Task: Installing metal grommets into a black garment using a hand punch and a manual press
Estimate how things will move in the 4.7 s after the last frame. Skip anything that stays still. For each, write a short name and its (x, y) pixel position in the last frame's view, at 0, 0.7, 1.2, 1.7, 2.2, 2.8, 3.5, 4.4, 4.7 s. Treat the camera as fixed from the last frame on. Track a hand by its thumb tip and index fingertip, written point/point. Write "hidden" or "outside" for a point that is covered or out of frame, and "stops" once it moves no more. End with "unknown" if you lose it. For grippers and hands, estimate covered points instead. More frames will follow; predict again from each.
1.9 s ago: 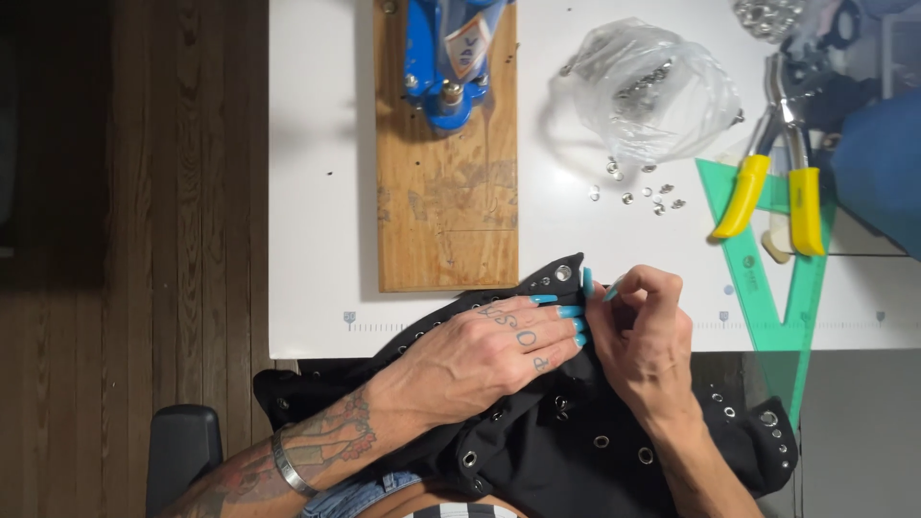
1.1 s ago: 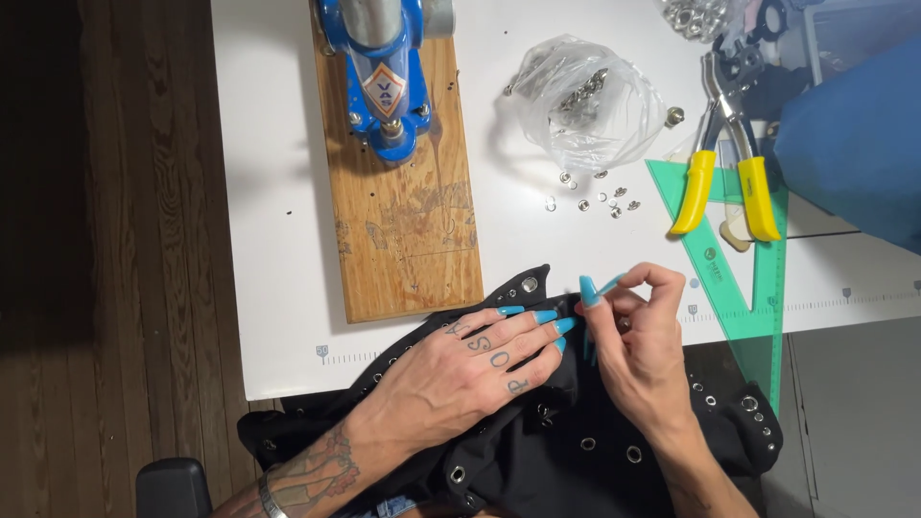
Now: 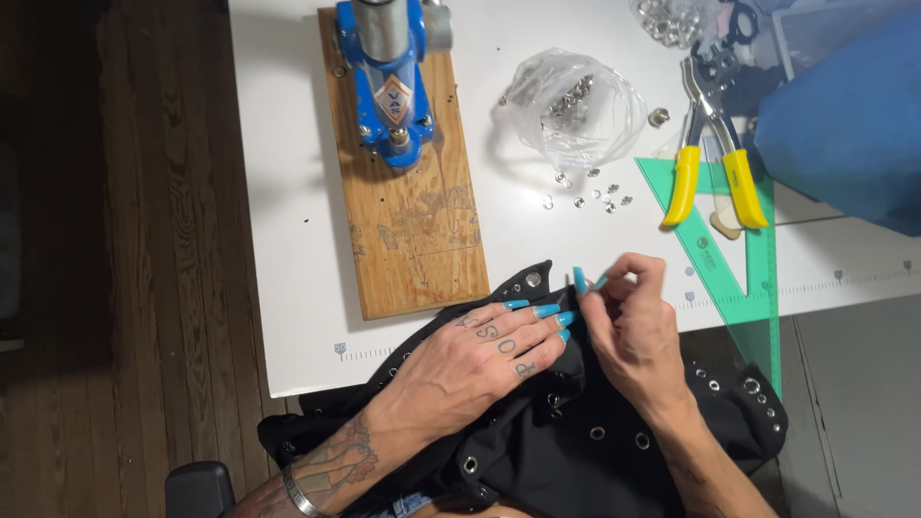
black garment with grommets: (554, 424) (574, 452) (573, 434) (606, 498) (583, 499) (557, 491) (584, 491) (522, 507) (525, 508)
yellow-handled rotary punch pliers: (708, 137) (708, 137) (708, 137) (708, 137) (695, 141) (792, 185) (823, 424) (678, 428) (662, 424)
left hand: (532, 351)/(556, 341) (553, 390)/(558, 355) (556, 346)/(550, 294) (559, 426)/(557, 404) (509, 389)/(485, 383) (477, 386)/(486, 383) (534, 434)/(485, 459) (510, 447)/(505, 472) (512, 444)/(494, 469)
right hand: (586, 293)/(615, 283) (641, 277)/(678, 265) (594, 334)/(618, 321) (676, 359)/(683, 330) (653, 195)/(778, 153) (810, 240)/(800, 255) (792, 454)/(762, 470) (778, 446)/(670, 371) (707, 428)/(670, 372)

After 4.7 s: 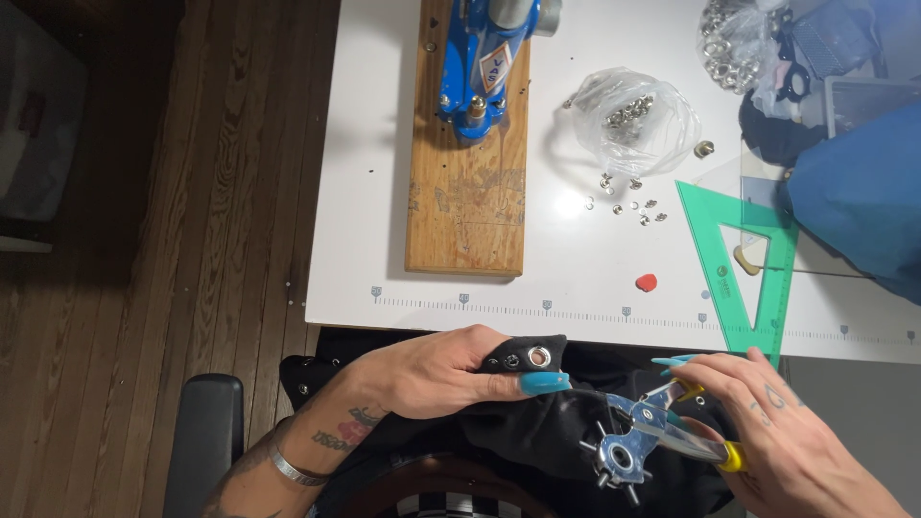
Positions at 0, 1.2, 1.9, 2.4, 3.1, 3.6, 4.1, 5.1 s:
black garment with grommets: (540, 439) (534, 438) (537, 439) (539, 431) (527, 465) stops
yellow-handled rotary punch pliers: (655, 429) (640, 429) (645, 444) (650, 424) (665, 398) (655, 424) (652, 431) (654, 433)
left hand: (539, 380)/(515, 405) (542, 382)/(505, 403) (550, 389)/(519, 410) (543, 378)/(504, 400) (551, 413)/(567, 415) (560, 415)/(513, 418) (561, 423)/(553, 433) (561, 420)/(545, 437)
right hand: (701, 430)/(677, 371) (715, 449)/(659, 387) (666, 457)/(644, 425) (638, 436)/(648, 436) (760, 409)/(692, 341) (740, 414)/(684, 355) (737, 424)/(685, 372) (710, 422)/(693, 388)

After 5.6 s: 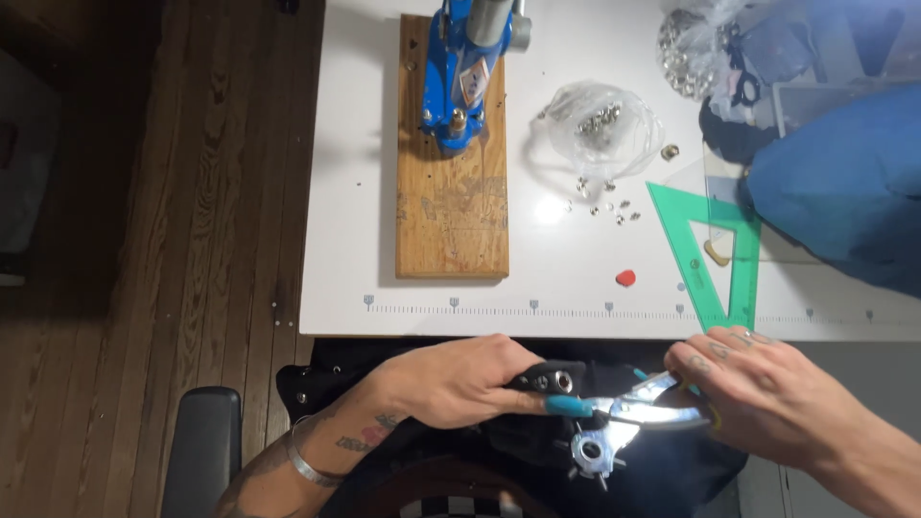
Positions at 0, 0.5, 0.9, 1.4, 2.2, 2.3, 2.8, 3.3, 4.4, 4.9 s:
black garment with grommets: (532, 446) (561, 410) (518, 400) (524, 388) (527, 361) (526, 353) (501, 365) (478, 345) (452, 284) (447, 260)
yellow-handled rotary punch pliers: (633, 410) (751, 230) (713, 125) (717, 127) (705, 153) stops
left hand: (566, 405)/(553, 421) (496, 328)/(492, 364) (431, 335)/(436, 321) (388, 355)/(408, 356) (415, 349)/(435, 347) (412, 343)/(438, 343) (396, 340)/(431, 345) (446, 228)/(436, 255) (455, 118)/(449, 141) (448, 68)/(445, 90)
right hand: (682, 382)/(684, 374) (746, 272)/(766, 227) (699, 151)/(741, 142) (703, 164)/(740, 136) (580, 187)/(587, 171) (533, 155)/(536, 135) (471, 127)/(469, 104) (493, 232)/(506, 258) (473, 145)/(473, 189) (485, 105)/(476, 140)

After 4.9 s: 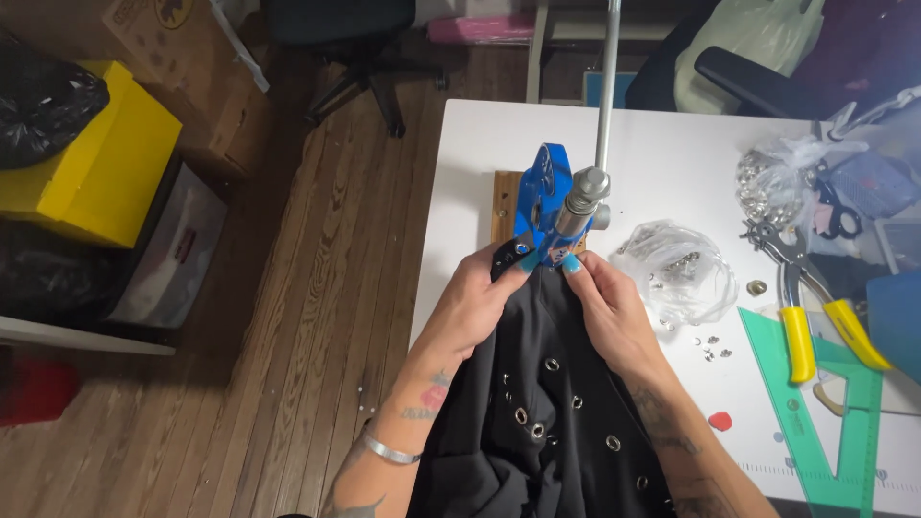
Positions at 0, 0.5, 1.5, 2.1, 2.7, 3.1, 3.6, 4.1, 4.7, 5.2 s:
black garment with grommets: (532, 403) (533, 403) (540, 410) (563, 447) (568, 445) (570, 452) (582, 451) (582, 453) (547, 445) (524, 439)
left hand: (540, 249)/(536, 260) (537, 245)/(534, 252) (551, 271)/(545, 256) (555, 272)/(543, 259) (549, 270)/(542, 259) (553, 273)/(543, 262) (551, 274)/(547, 258) (551, 273)/(547, 259) (547, 278)/(541, 256) (544, 278)/(536, 251)
right hand: (570, 259)/(561, 287) (563, 255)/(555, 279) (557, 253)/(557, 285) (691, 380)/(693, 346) (673, 382)/(684, 340) (686, 420)/(687, 385) (732, 496)/(712, 484) (733, 505)/(716, 488) (566, 280)/(562, 278) (544, 264)/(547, 271)

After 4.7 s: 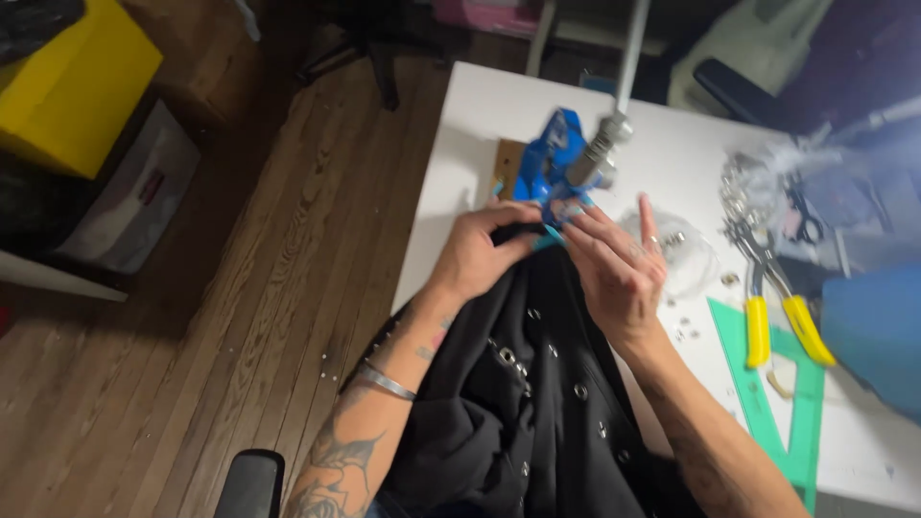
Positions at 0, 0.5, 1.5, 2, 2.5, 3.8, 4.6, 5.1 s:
black garment with grommets: (525, 396) (504, 388) (516, 380) (519, 364) (516, 376) (536, 390) (512, 355) (509, 401)
press lever with blue grip: (630, 58) (630, 58) (630, 58) (650, 90) (687, 149) (739, 123) (648, 80) (648, 80)
left hand: (543, 237)/(541, 215) (541, 236)/(536, 209) (533, 241)/(527, 188) unknown
right hand: (566, 234)/(564, 231) (543, 222)/(545, 229) (532, 226)/(542, 224) (552, 221)/(556, 219) (552, 230)/(557, 222) (564, 246)/(581, 216) (577, 214)/(572, 233) (547, 298)/(542, 315)

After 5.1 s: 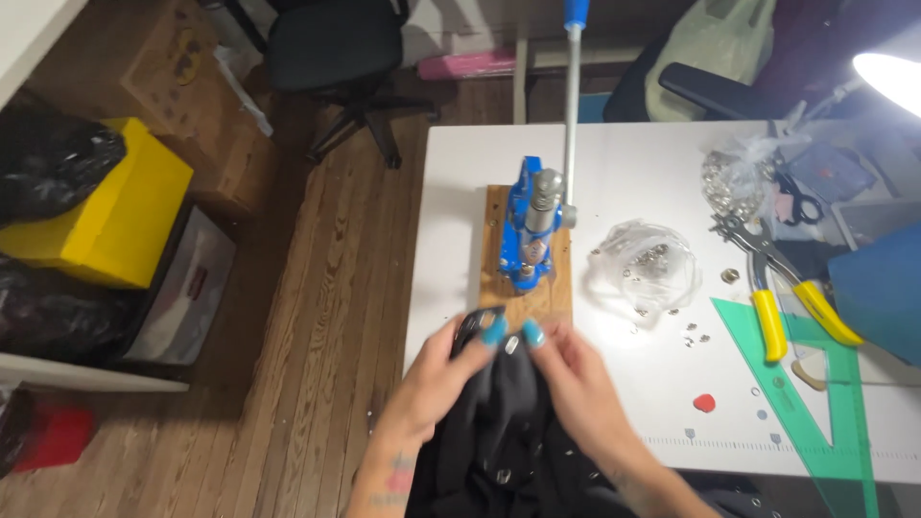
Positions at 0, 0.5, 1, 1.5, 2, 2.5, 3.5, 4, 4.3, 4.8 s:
black garment with grommets: (511, 439) (584, 486) (584, 492) (538, 479) (502, 481) (504, 486) (518, 416) stops
small silver grommet: (511, 345) (494, 383) (490, 380) (488, 385) (481, 387) (479, 383) hidden hidden hidden hidden
left hand: (497, 330)/(505, 323) (487, 368)/(485, 350) (483, 366)/(490, 355) (485, 367)/(483, 388) (479, 365)/(474, 385) (474, 363)/(470, 386) (503, 245)/(498, 277) (505, 254)/(496, 279) (499, 265)/(480, 249) (533, 274)/(526, 259)
right hand: (532, 333)/(531, 349) (801, 394)/(816, 399) (693, 348)/(721, 324) (668, 331)/(676, 317) (529, 264)/(532, 273) (544, 277)/(545, 270) (537, 251)/(548, 284) (542, 252)/(536, 279) (539, 256)/(538, 281) (541, 262)/(548, 294)

